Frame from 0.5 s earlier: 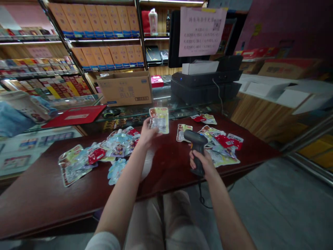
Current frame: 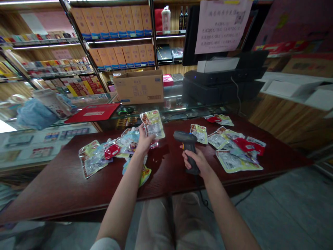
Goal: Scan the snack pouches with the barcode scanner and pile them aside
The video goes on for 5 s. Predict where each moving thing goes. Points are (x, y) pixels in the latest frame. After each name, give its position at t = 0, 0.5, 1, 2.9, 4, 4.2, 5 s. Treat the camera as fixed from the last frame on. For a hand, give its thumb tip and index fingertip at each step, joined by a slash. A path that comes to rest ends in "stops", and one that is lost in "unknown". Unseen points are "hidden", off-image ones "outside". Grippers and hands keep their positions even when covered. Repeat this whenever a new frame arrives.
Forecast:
gray barcode scanner: (189, 147) (189, 148) (190, 149) (222, 149) (231, 155) (226, 154) (198, 149)
yellow-green snack pouch: (153, 124) (154, 126) (140, 131) (114, 148) stops
yellow-green snack pouch: (199, 133) (199, 133) (199, 133) (199, 133) (193, 131) (185, 128) (165, 125)
left hand: (155, 136)/(146, 123) (157, 138)/(147, 123) (141, 138)/(138, 131) (185, 136)/(182, 133) (191, 137)/(188, 135) (182, 134)/(180, 132) (163, 134)/(164, 128)
right hand: (184, 150)/(181, 147) (186, 153)/(181, 149) (186, 154)/(181, 149) (217, 153)/(214, 150) (226, 158)/(221, 155) (220, 158)/(215, 153) (194, 152)/(190, 148)

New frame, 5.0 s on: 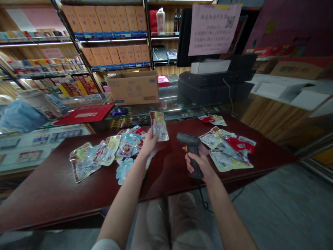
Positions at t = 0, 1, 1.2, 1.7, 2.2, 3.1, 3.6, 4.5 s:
gray barcode scanner: (191, 149) (187, 149) (188, 149) (188, 150) (190, 150) (247, 160) (253, 164) (232, 172)
yellow-green snack pouch: (159, 126) (129, 138) (135, 143) (130, 146) (119, 148) (125, 149) stops
yellow-green snack pouch: (212, 138) (212, 138) (212, 138) (212, 138) (212, 138) (212, 138) (204, 131) (196, 135)
red snack pouch: (139, 132) (139, 132) (139, 132) (137, 132) (131, 132) (133, 134) stops
left hand: (158, 135)/(159, 128) (140, 140)/(144, 134) (159, 137)/(154, 130) (155, 140)/(149, 133) (145, 141)/(138, 134) (207, 140)/(197, 136) (204, 138)/(198, 134) (196, 140)/(192, 135)
right hand: (188, 153)/(184, 148) (183, 153)/(179, 149) (183, 153)/(180, 149) (183, 155)/(180, 150) (185, 154)/(182, 149) (239, 160)/(235, 158) (245, 165)/(245, 169) (225, 174)/(220, 170)

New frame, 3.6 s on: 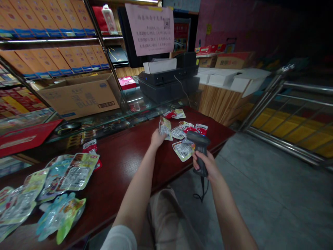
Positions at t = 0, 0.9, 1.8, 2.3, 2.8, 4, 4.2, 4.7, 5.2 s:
gray barcode scanner: (200, 149) (187, 161) (175, 163) (164, 152) (161, 157) (202, 159) (196, 160) (183, 154) (180, 151)
yellow-green snack pouch: (165, 128) (153, 136) (140, 141) (115, 150) (73, 173) (85, 185) stops
yellow-green snack pouch: (183, 149) (183, 149) (183, 149) (183, 149) (183, 149) (183, 153) (172, 149) (154, 130) (149, 129)
left hand: (168, 134)/(163, 131) (157, 139)/(155, 134) (149, 141)/(148, 136) (130, 145)/(129, 141) (88, 163)/(80, 160) (177, 148)/(175, 145) (170, 144)/(166, 141) (159, 137)/(156, 130) (154, 134)/(150, 128)
right hand: (194, 151)/(197, 154) (180, 165)/(179, 162) (168, 168)/(169, 163) (157, 158)/(158, 152) (154, 163)/(154, 157) (196, 164)/(196, 161) (190, 165)/(189, 160) (177, 159)/(177, 153) (174, 155)/(175, 152)

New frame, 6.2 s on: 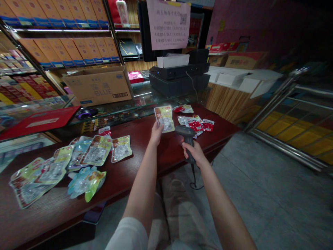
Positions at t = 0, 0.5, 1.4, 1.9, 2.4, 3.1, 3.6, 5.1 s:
gray barcode scanner: (187, 140) (188, 139) (188, 140) (188, 140) (188, 140) (195, 140) (216, 142) (204, 131)
yellow-green snack pouch: (164, 119) (159, 122) (117, 137) (117, 140) (120, 140) (127, 143) stops
red snack pouch: (196, 126) (196, 126) (196, 126) (196, 126) (196, 126) (196, 126) (196, 126) (179, 116)
left hand: (165, 124)/(163, 119) (159, 125)/(157, 122) (123, 143)/(120, 139) (123, 144)/(119, 140) (123, 145)/(118, 142) (134, 140)/(131, 134) (183, 130)/(184, 128) (178, 118)/(175, 117)
right hand: (182, 143)/(183, 141) (183, 141)/(184, 141) (182, 142)/(184, 142) (182, 142)/(183, 142) (182, 142)/(183, 142) (189, 144)/(187, 141) (210, 143)/(206, 140) (199, 132)/(198, 134)

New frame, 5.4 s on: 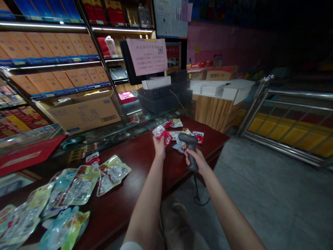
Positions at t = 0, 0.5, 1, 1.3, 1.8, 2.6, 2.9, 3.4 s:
gray barcode scanner: (190, 147) (161, 155) (158, 160) stops
red snack pouch: (162, 135) (133, 141) (129, 146) (130, 148) (129, 147) (129, 148) (127, 150) (114, 164)
left hand: (163, 135)/(160, 135) (135, 143)/(134, 142) (131, 148)/(130, 147) (131, 148)/(131, 147) (131, 148)/(131, 147) (130, 150)/(131, 148) (128, 150)/(126, 147) (113, 162)/(108, 160)
right hand: (186, 149)/(187, 150) (163, 156)/(156, 156) (157, 161)/(154, 162) stops

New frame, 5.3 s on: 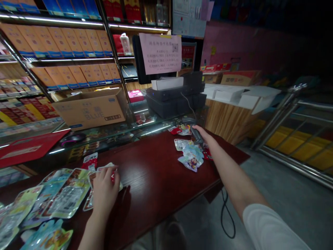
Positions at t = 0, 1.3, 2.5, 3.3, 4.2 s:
gray barcode scanner: (197, 135) (179, 142) (176, 143) (174, 147) (172, 149)
red snack pouch: (175, 130) (166, 140) (152, 145) (153, 147) (140, 147)
small yellow snack pouch: (185, 129) (177, 133) (159, 142) stops
left hand: (116, 172)/(118, 168) (118, 173)/(120, 170) (154, 158)/(150, 151) (154, 151)/(148, 148) (135, 148)/(134, 146)
right hand: (192, 126)/(191, 132) (174, 138)/(175, 141) (175, 138)/(167, 143) (173, 144)/(166, 148) (171, 145)/(165, 149)

